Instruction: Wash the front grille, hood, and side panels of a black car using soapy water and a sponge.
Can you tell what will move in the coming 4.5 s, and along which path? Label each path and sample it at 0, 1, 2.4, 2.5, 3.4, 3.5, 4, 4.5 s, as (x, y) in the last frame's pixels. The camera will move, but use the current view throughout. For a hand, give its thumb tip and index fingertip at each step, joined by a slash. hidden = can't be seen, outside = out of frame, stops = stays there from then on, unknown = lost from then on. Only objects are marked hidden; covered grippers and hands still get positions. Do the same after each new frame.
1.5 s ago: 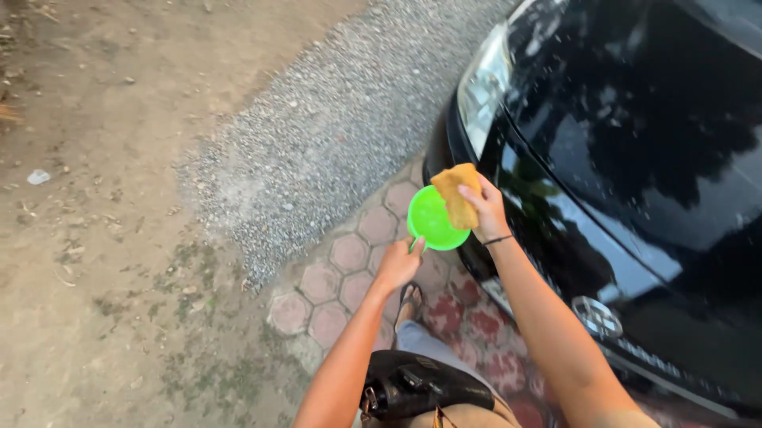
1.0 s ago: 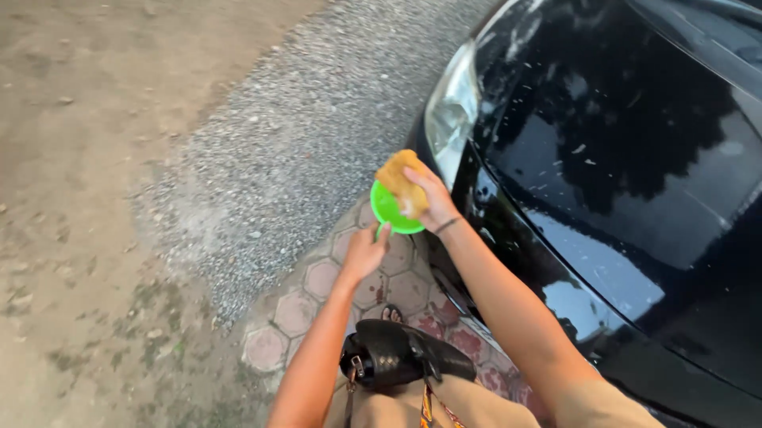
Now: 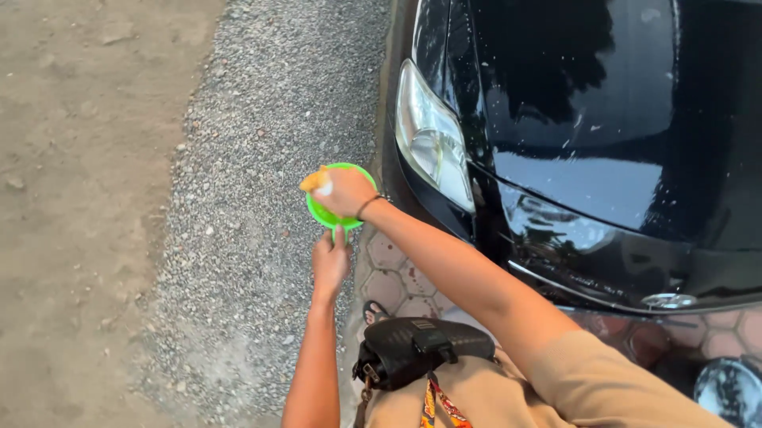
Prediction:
green plastic water dipper: (341, 197) (382, 113) (446, 21) (451, 20) (434, 12) (426, 11) outside outside
yellow-orange sponge: (318, 182) (433, 81) (604, 75) (596, 75) (467, 29) (469, 20) outside (461, 57)
left hand: (340, 226)/(350, 240) (372, 141)/(371, 164) (426, 36)/(424, 53) (429, 33)/(427, 50) (413, 23)/(412, 40) (406, 22)/(404, 39) (394, 11)/(393, 30) (390, 1)/(393, 19)
right hand: (312, 196)/(307, 186) (457, 66)/(426, 60) (592, 74)/(619, 76) (581, 73)/(615, 77) (445, 39)/(453, 42) (446, 25)/(451, 7) outside (463, 65)/(467, 47)

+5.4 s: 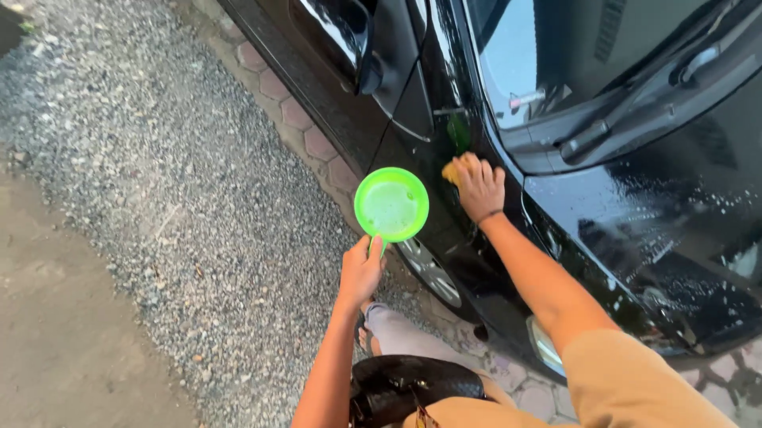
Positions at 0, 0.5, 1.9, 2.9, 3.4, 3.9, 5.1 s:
green plastic water dipper: (391, 204) (384, 206) (354, 200) (333, 186) (333, 182) (340, 185) (324, 177)
yellow-orange sponge: (456, 172) (446, 130) (376, 104) (351, 71) (380, 143) (349, 74) (421, 89)
left hand: (378, 237)/(386, 248) (367, 235)/(373, 247) (330, 220)/(331, 229) (309, 206)/(311, 216) (310, 202)/(311, 216) (318, 204)/(318, 218) (304, 196)/(303, 214)
right hand: (463, 176)/(456, 158) (439, 141)/(459, 113) (376, 117)/(381, 89) (354, 74)/(359, 68) (387, 166)/(381, 145) (351, 76)/(351, 62) (422, 102)/(435, 76)

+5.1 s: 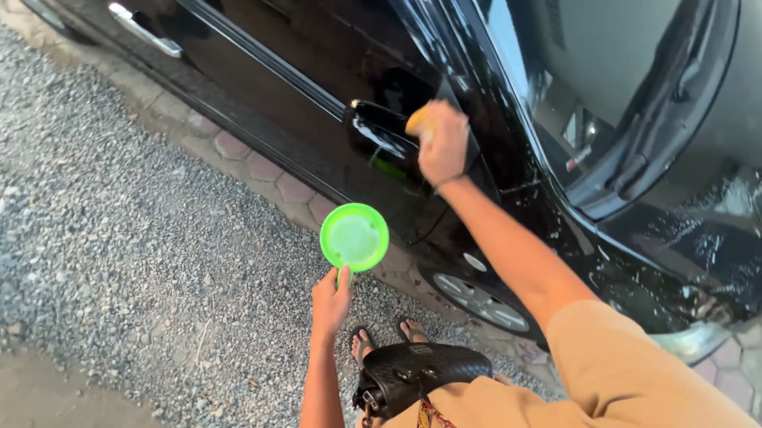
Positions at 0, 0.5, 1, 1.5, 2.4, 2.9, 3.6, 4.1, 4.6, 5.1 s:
green plastic water dipper: (354, 238) (369, 245) (378, 253) (389, 251) (430, 263) (452, 259) (461, 265) (455, 282) (449, 307) (448, 316)
yellow-orange sponge: (421, 121) (440, 173) (425, 96) (450, 231) (416, 256) (438, 251) (467, 254) (517, 240) (398, 110) (506, 261)
left hand: (346, 267)/(350, 283) (356, 273)/(360, 283) (363, 282)/(364, 287) (371, 278)/(372, 280) (408, 282)/(397, 295) (433, 278)/(422, 287) (443, 284)/(432, 294) (432, 302)/(423, 303) (423, 323)/(415, 323) (421, 331)/(416, 330)
right hand: (426, 132)/(431, 105) (444, 190)/(439, 176) (428, 109)/(425, 86) (455, 242)/(451, 231) (413, 271)/(413, 240) (443, 263)/(435, 242) (454, 262)/(463, 243) (510, 236)/(532, 224) (390, 123)/(399, 85) (508, 257)/(506, 248)

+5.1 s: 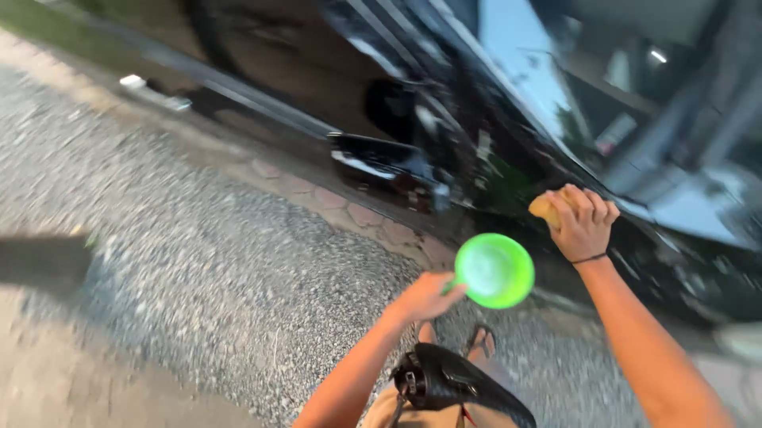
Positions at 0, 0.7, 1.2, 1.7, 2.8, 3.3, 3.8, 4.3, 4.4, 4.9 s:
green plastic water dipper: (493, 271) (505, 282) (498, 262) (503, 253) (549, 261) (636, 275) (684, 279) (681, 272) (684, 270) (690, 279)
yellow-orange sponge: (551, 207) (613, 339) (544, 254) (553, 248) (628, 260) (665, 344) (674, 310) (683, 275) (683, 277) (682, 285)
left hand: (466, 289)/(462, 288) (479, 297)/(465, 303) (474, 282)/(463, 292) (479, 273)/(469, 285) (526, 278)/(514, 286) (608, 302)/(598, 287) (655, 308)/(642, 293) (655, 301)/(641, 287) (659, 301)/(646, 287) (665, 307)/(653, 294)
right hand: (553, 203)/(550, 193) (621, 330)/(628, 339) (537, 261)/(533, 253) (550, 252)/(565, 242) (621, 260)/(646, 268) (653, 334)/(665, 345) (642, 306)/(672, 304) (670, 278)/(697, 284) (621, 290)/(661, 289) (681, 281)/(679, 287)

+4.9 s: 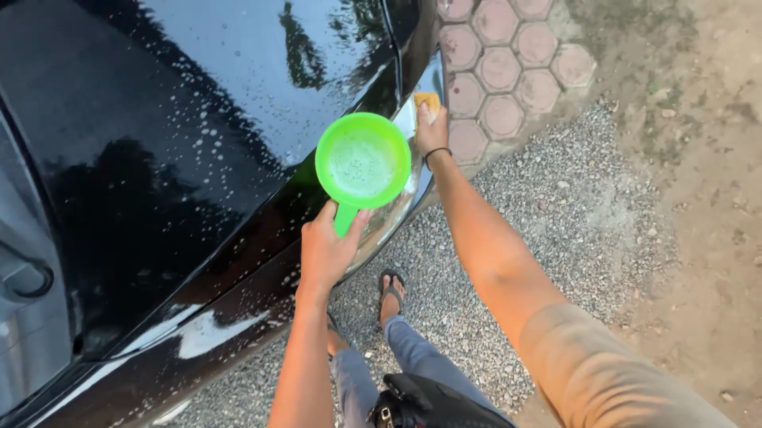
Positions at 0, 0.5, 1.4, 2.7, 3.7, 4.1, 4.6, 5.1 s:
green plastic water dipper: (363, 160) (372, 165) (366, 176) (374, 247) (547, 190) (662, 118) (695, 51) outside
yellow-orange sponge: (426, 106) (422, 100) (414, 114) (434, 232) (564, 149) (616, 116) (653, 59) outside
left hand: (367, 211)/(357, 201) (373, 212)/(358, 207) (373, 226)/(357, 215) (373, 301)/(362, 287) (525, 244)/(504, 234) (635, 164)/(596, 169) (675, 96)/(637, 101) outside
right hand: (421, 105)/(428, 108) (414, 96)/(416, 95) (410, 112)/(405, 111) (431, 230)/(440, 204) (503, 197)/(499, 179) (614, 129)/(616, 103) (661, 76)/(651, 49) outside

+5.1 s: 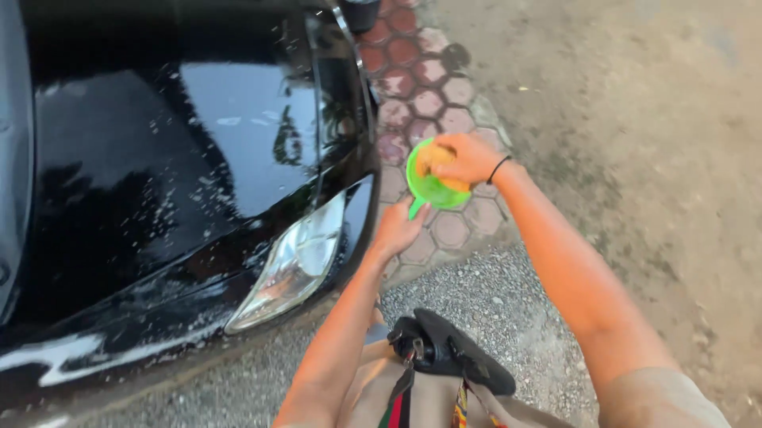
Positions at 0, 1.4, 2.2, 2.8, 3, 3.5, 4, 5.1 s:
green plastic water dipper: (438, 174) (324, 92) (322, 84) (324, 90) (332, 87) (333, 83) (328, 86) (305, 85)
yellow-orange sponge: (439, 165) (322, 50) outside (301, 16) outside (284, 23) (281, 49) (206, 91)
left hand: (430, 206)/(422, 194) (351, 106)/(351, 113) (348, 96)/(347, 102) (353, 92)/(357, 99) (361, 88)/(362, 95) (363, 83)/(365, 90) (357, 90)/(357, 97) (336, 85)/(336, 93)
right hand: (436, 171)/(433, 149) (330, 57)/(319, 38) outside (307, 23)/(296, 20) (288, 12)/outside (322, 91)/(299, 94) (285, 58)/(273, 37) (216, 78)/(202, 72)

